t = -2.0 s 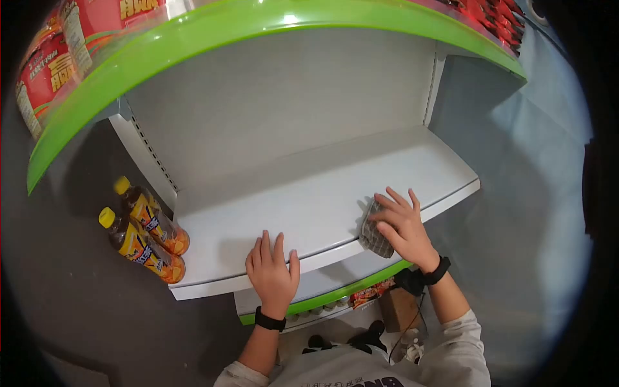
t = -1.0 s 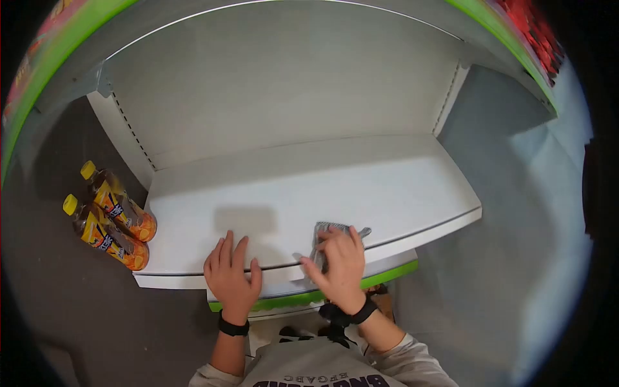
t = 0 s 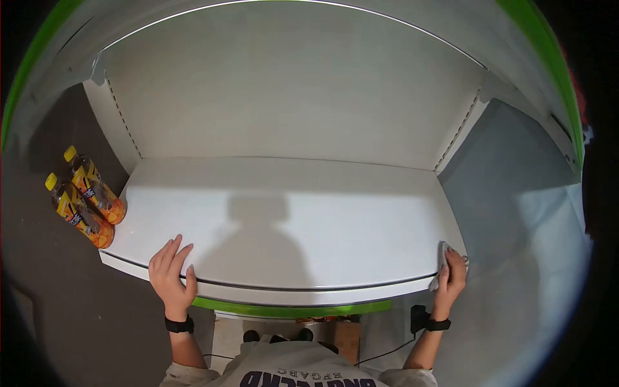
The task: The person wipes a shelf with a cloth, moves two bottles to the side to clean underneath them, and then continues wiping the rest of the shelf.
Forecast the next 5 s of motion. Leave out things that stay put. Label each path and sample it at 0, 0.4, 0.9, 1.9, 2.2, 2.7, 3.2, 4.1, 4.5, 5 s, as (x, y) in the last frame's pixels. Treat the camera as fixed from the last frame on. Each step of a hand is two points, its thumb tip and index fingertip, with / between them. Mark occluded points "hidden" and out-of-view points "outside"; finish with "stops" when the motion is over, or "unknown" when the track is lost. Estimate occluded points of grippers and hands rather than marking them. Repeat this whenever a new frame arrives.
gray striped cloth: (444, 263) (425, 258) (356, 270) (251, 272) (353, 276) (450, 258) (445, 261) (246, 269) (197, 257) (255, 270)
right hand: (446, 266)/(447, 253) (422, 269)/(429, 252) (343, 286)/(354, 267) (230, 303)/(236, 270) (334, 289)/(349, 265) (446, 268)/(452, 252) (441, 267)/(448, 252) (233, 292)/(238, 267) (185, 281)/(187, 260) (249, 286)/(249, 268)

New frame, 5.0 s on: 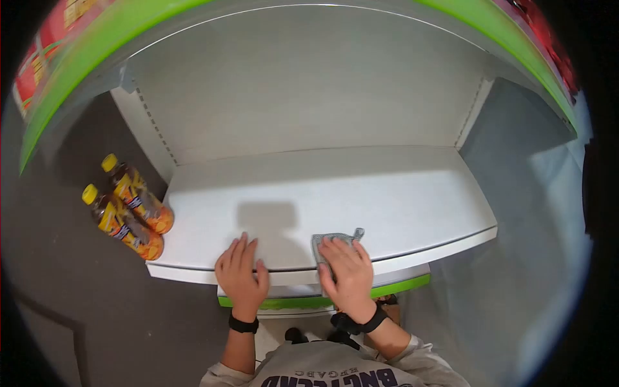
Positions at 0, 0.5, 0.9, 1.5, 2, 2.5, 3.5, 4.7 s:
gray striped cloth: (329, 250) (427, 231) (474, 221) (447, 235) (327, 261) (275, 257) (438, 236) (484, 224)
left hand: (257, 263)/(254, 242) (257, 263)/(254, 243) (254, 264)/(252, 243) (257, 265)/(253, 246) (259, 264)/(254, 246) (256, 264)/(254, 247) (251, 263)/(254, 242) (245, 259)/(247, 243)
right hand: (325, 266)/(324, 249) (428, 238)/(430, 222) (478, 220)/(478, 212) (444, 240)/(448, 229) (323, 271)/(323, 256) (263, 274)/(264, 260) (439, 244)/(439, 231) (478, 230)/(483, 218)

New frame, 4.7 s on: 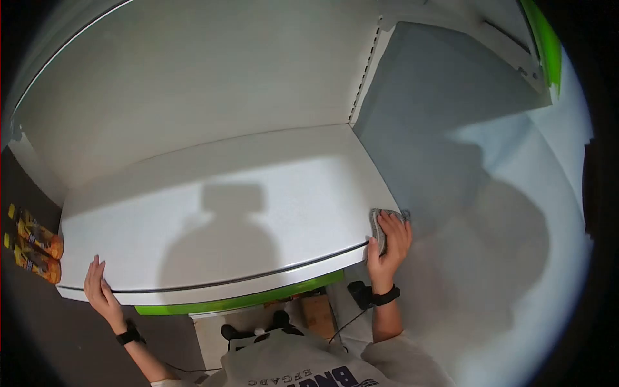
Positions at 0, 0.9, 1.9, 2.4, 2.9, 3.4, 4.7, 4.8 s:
gray striped cloth: (381, 228) (354, 236) (354, 237) (353, 236) (345, 239) (226, 269) (380, 227) (369, 231)
right hand: (370, 237)/(379, 219) (344, 248)/(350, 232) (346, 248)/(350, 230) (346, 250)/(350, 232) (337, 251)/(344, 233) (213, 302)/(207, 269) (372, 235)/(383, 218) (363, 239)/(373, 221)

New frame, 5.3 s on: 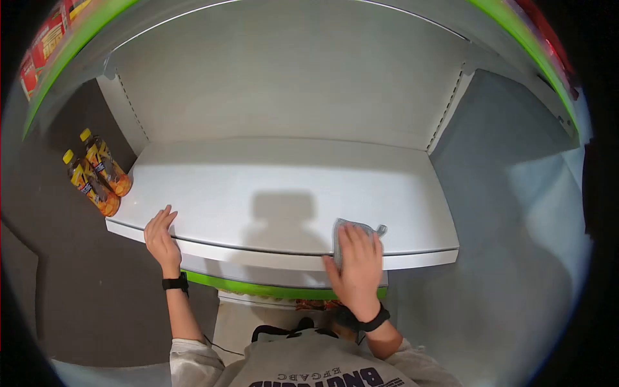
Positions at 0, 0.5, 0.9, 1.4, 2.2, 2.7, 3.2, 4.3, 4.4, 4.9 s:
gray striped cloth: (348, 238) (296, 244) (274, 313) (274, 313) (274, 313) (274, 313) (274, 313) (277, 312) (274, 314) (256, 316)
left hand: (163, 225)/(173, 214) (165, 221)/(173, 214) (252, 251)/(247, 231) (323, 269)/(317, 239) (195, 350)/(184, 346) (198, 358)/(192, 356) (230, 386)/outside outside outside outside
right hand: (327, 258)/(345, 230) (293, 262)/(292, 235) (316, 251)/(312, 237) (343, 235)/(351, 220) (355, 227)/(351, 211) (289, 267)/(298, 250) (245, 319)/(244, 317) (282, 322)/(284, 317) (279, 321)/(280, 317) (260, 321)/(259, 310)

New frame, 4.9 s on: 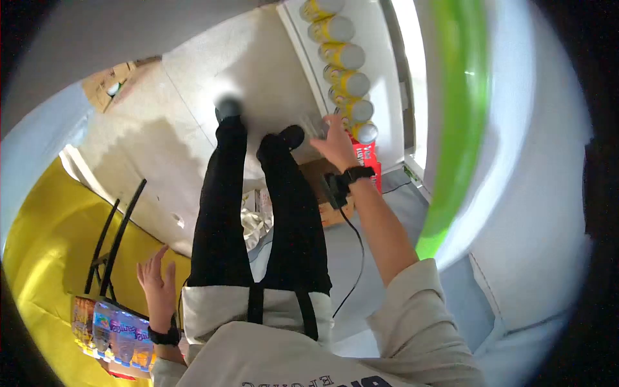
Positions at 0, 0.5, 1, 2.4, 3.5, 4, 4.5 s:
gray striped cloth: (315, 126) (360, 291) outside hidden hidden outside hidden
left hand: (169, 265)/(162, 249) (151, 340)/(127, 317) unknown
right hand: (311, 139)/(328, 120) (355, 309)/(374, 269) unknown

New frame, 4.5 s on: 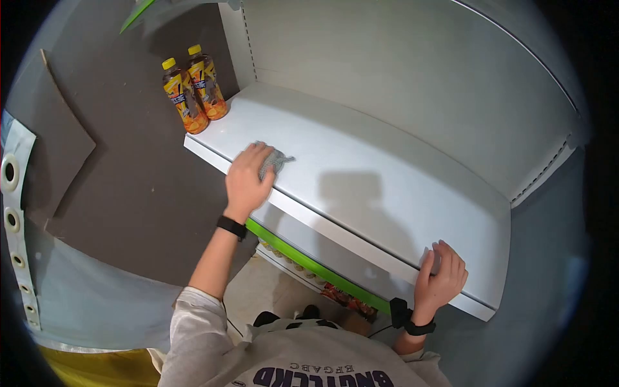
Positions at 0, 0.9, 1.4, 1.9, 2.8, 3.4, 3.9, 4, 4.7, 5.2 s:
gray striped cloth: (271, 163) (265, 163) (359, 214) (293, 185) (223, 139) (390, 223) (365, 212) (345, 201) (241, 145) (225, 137)
left hand: (270, 167)/(269, 148) (266, 169)/(257, 147) (357, 231)/(372, 209) (289, 194)/(299, 174) (221, 136)/(221, 126) (392, 238)/(400, 209) (365, 228)/(376, 200) (345, 210)/(353, 184) (236, 138)/(237, 127) (222, 132)/(224, 121)
right hand: (434, 252)/(438, 248) (433, 256)/(437, 249) (434, 257)/(437, 251) (431, 255)/(435, 251) (433, 252)/(437, 247) (434, 253)/(438, 248) (433, 255)/(437, 250) (433, 255)/(437, 249) (436, 255)/(439, 250) (430, 253)/(449, 236)

